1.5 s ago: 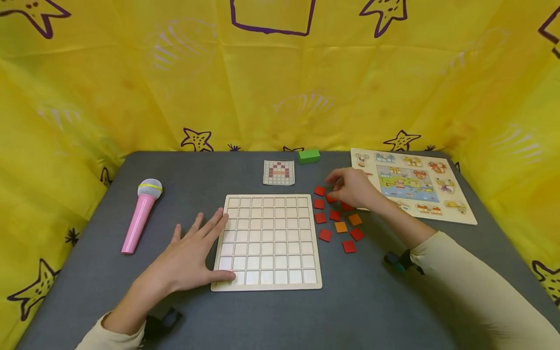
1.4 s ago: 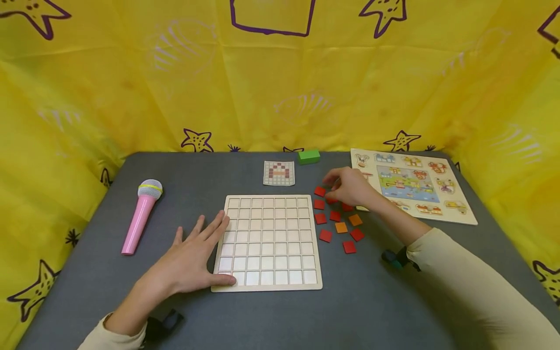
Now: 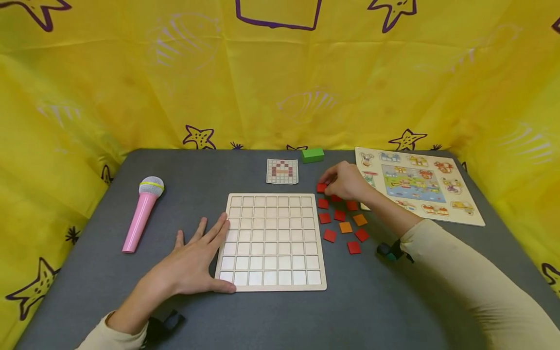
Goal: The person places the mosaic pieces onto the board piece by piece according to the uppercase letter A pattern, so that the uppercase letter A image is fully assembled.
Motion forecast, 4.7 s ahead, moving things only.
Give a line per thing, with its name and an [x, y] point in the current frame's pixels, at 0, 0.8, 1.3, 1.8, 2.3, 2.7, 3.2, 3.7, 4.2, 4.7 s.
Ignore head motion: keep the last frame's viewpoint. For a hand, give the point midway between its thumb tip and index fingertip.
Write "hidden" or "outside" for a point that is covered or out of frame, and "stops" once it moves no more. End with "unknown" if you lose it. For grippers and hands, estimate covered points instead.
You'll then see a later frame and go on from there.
red square mosaic tile: [322, 188] [313, 184] [299, 190] [287, 195] [275, 198] stops
right hand: [321, 188] [312, 185] [299, 192] [285, 198] [272, 201] [269, 202] [268, 203] [268, 203] [270, 202] [284, 197]

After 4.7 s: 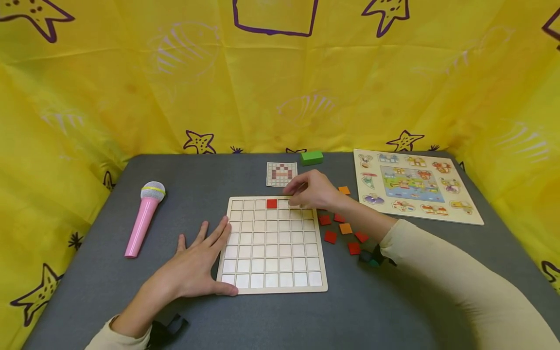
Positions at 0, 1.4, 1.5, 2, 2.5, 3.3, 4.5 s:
red square mosaic tile: [322, 205] [322, 205] [322, 205] [322, 205] [322, 205] [318, 200] [295, 209]
right hand: [284, 200] [322, 206] [322, 206] [320, 207] [321, 206] [316, 203] [292, 211]

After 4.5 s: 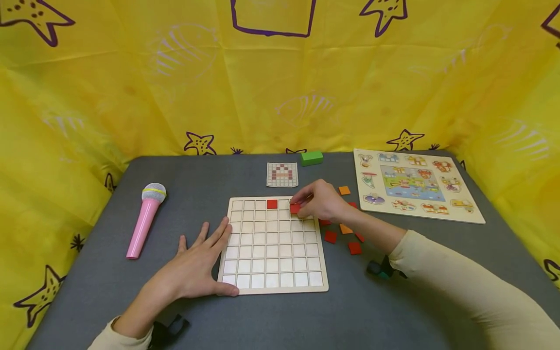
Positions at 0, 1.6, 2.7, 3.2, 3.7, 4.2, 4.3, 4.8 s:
red square mosaic tile: [295, 209] [284, 214] stops
right hand: [293, 212] [281, 217] [281, 217] [287, 209] [303, 201] [326, 196] [330, 197] [333, 199]

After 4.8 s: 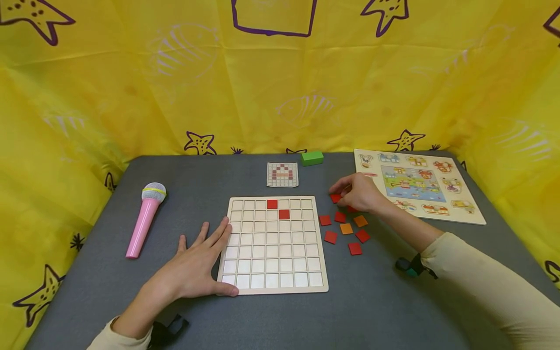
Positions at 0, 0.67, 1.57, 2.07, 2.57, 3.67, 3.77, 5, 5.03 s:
red square mosaic tile: [336, 197] [335, 198] [334, 196] [331, 197] [320, 199] [293, 205] [291, 205] [264, 211] [263, 211]
right hand: [333, 199] [334, 200] [331, 198] [327, 198] [317, 200] [289, 207] [287, 208] [261, 215] [261, 215]

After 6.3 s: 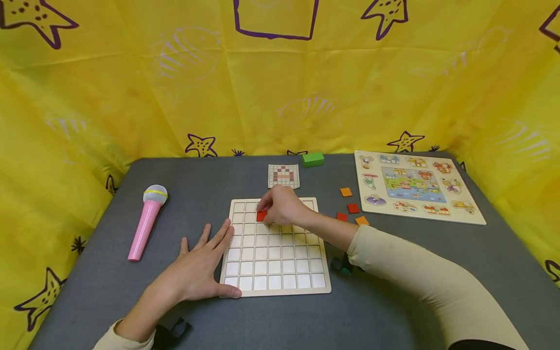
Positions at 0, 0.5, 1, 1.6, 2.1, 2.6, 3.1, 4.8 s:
right hand: [258, 220] [257, 220] [262, 217] [277, 215] [294, 212] [312, 216] [323, 220] [326, 221]

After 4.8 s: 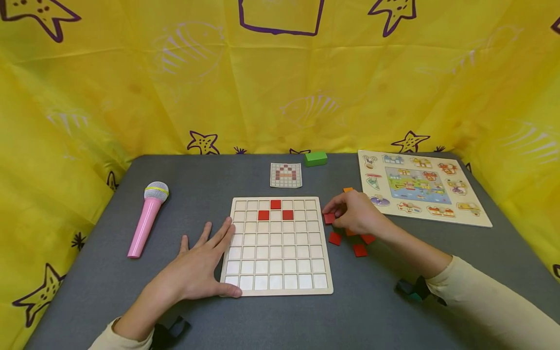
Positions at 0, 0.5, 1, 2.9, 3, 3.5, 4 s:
red square mosaic tile: [329, 219] [326, 219] [321, 218] [301, 225] stops
right hand: [328, 220] [324, 221] [316, 221] [298, 228] stops

